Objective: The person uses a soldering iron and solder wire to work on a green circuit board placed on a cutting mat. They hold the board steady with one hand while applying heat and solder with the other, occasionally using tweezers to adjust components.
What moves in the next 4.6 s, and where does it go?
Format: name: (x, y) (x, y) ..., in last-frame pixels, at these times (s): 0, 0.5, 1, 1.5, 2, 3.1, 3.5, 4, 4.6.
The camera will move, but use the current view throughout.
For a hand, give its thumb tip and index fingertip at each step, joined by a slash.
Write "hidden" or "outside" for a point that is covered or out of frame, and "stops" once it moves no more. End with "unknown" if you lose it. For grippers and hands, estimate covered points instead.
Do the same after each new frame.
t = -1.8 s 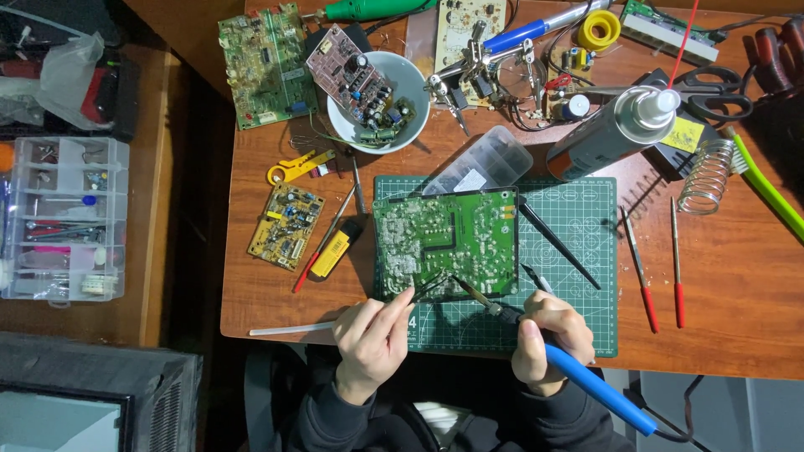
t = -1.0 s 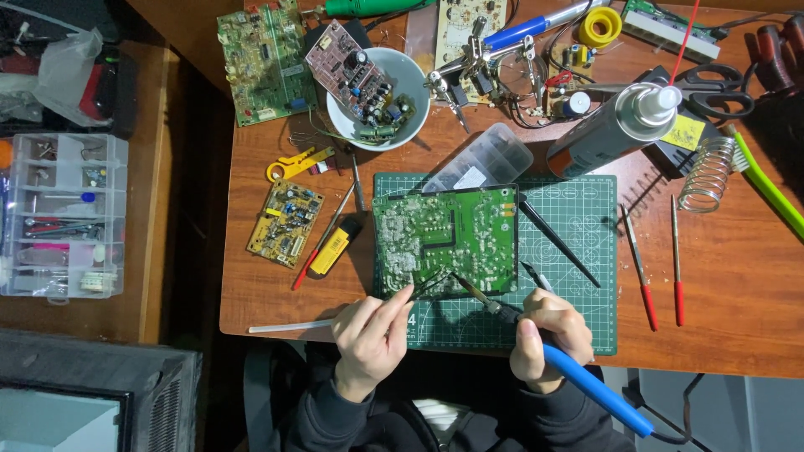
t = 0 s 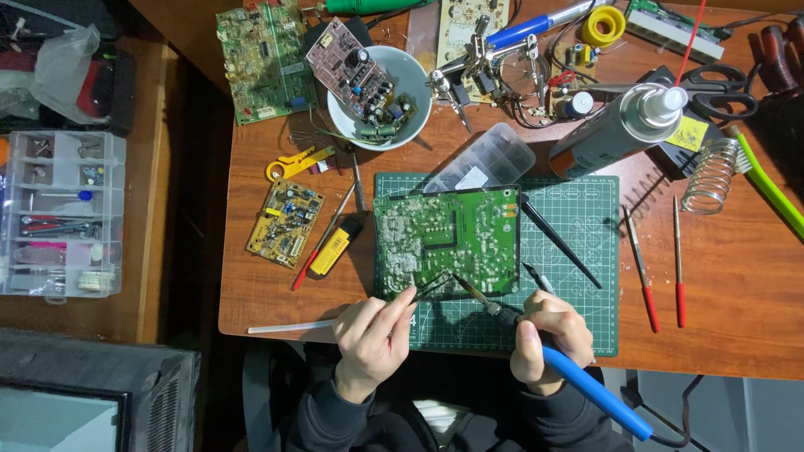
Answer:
right hand: (525, 319)/(527, 329) (527, 321)/(530, 331) (525, 321)/(527, 330) (526, 324)/(530, 335) (542, 328)/(540, 338) (530, 324)/(533, 338) (525, 321)/(530, 335) stops

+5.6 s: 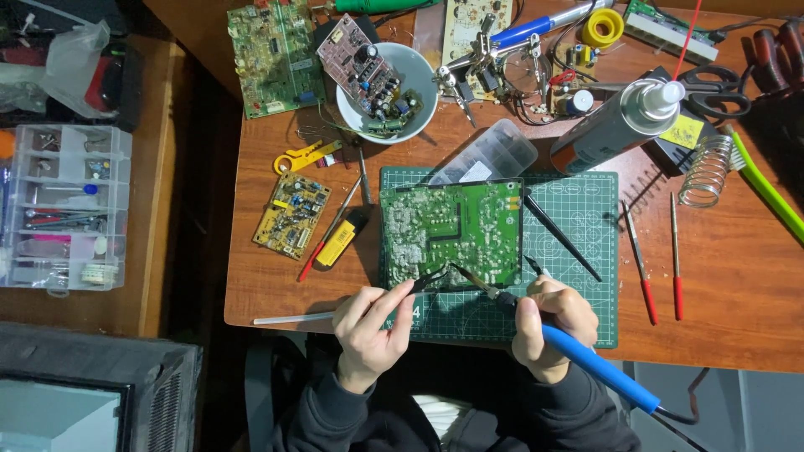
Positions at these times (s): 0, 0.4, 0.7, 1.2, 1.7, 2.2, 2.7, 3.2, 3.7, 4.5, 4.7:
blue-handled soldering iron: (553, 336) (559, 336) (560, 337) (558, 345) (557, 350) (552, 349) (559, 350) (565, 350) (567, 355) (557, 362) (551, 360)
right hand: (524, 295)/(535, 319) (531, 293)/(545, 321) (533, 294)/(546, 323) (535, 308)/(539, 327) (533, 312)/(536, 326) (528, 309)/(531, 325) (543, 314)/(539, 324) (552, 317)/(549, 323) (556, 330)/(551, 330) (536, 327)/(535, 333) (532, 326)/(531, 334)

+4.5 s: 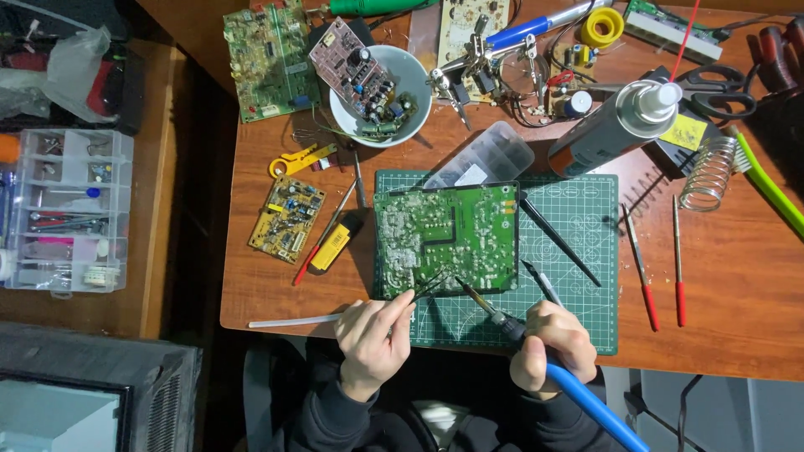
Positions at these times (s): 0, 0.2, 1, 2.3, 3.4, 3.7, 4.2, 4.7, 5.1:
blue-handled soldering iron: (553, 370) (547, 369) (539, 366) (583, 373) (542, 365) stops
black tweezers: (418, 293) (420, 293) (421, 292) (463, 315) (421, 293) stops
left hand: (412, 303)/(409, 293) (412, 303)/(411, 293) (415, 303)/(412, 295) (455, 324)/(454, 320) (417, 303)/(412, 297) stops
right hand: (532, 335)/(531, 340) (527, 334)/(527, 341) (519, 332)/(520, 340) (573, 338)/(569, 346) (520, 328)/(522, 338) stops

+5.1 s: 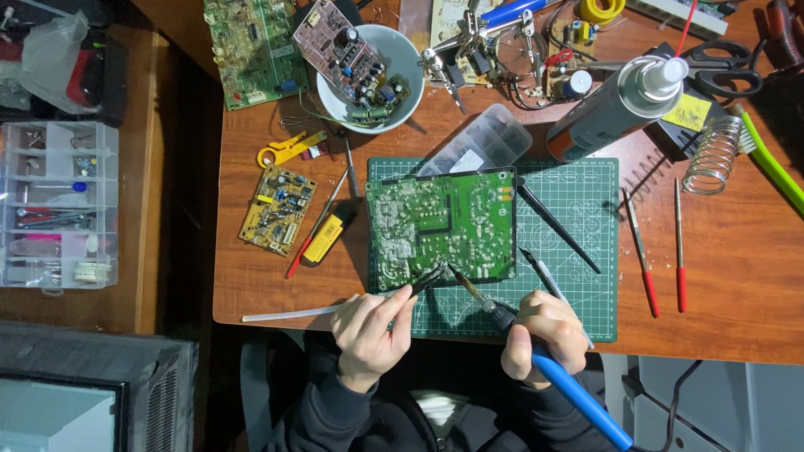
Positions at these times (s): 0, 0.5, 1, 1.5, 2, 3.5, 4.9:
left hand: (413, 294)/(409, 290) (413, 294)/(411, 289) (412, 294)/(412, 290) (413, 293)/(413, 289) (413, 295)/(411, 291) (396, 296)/(396, 284) (396, 300)/(397, 284)

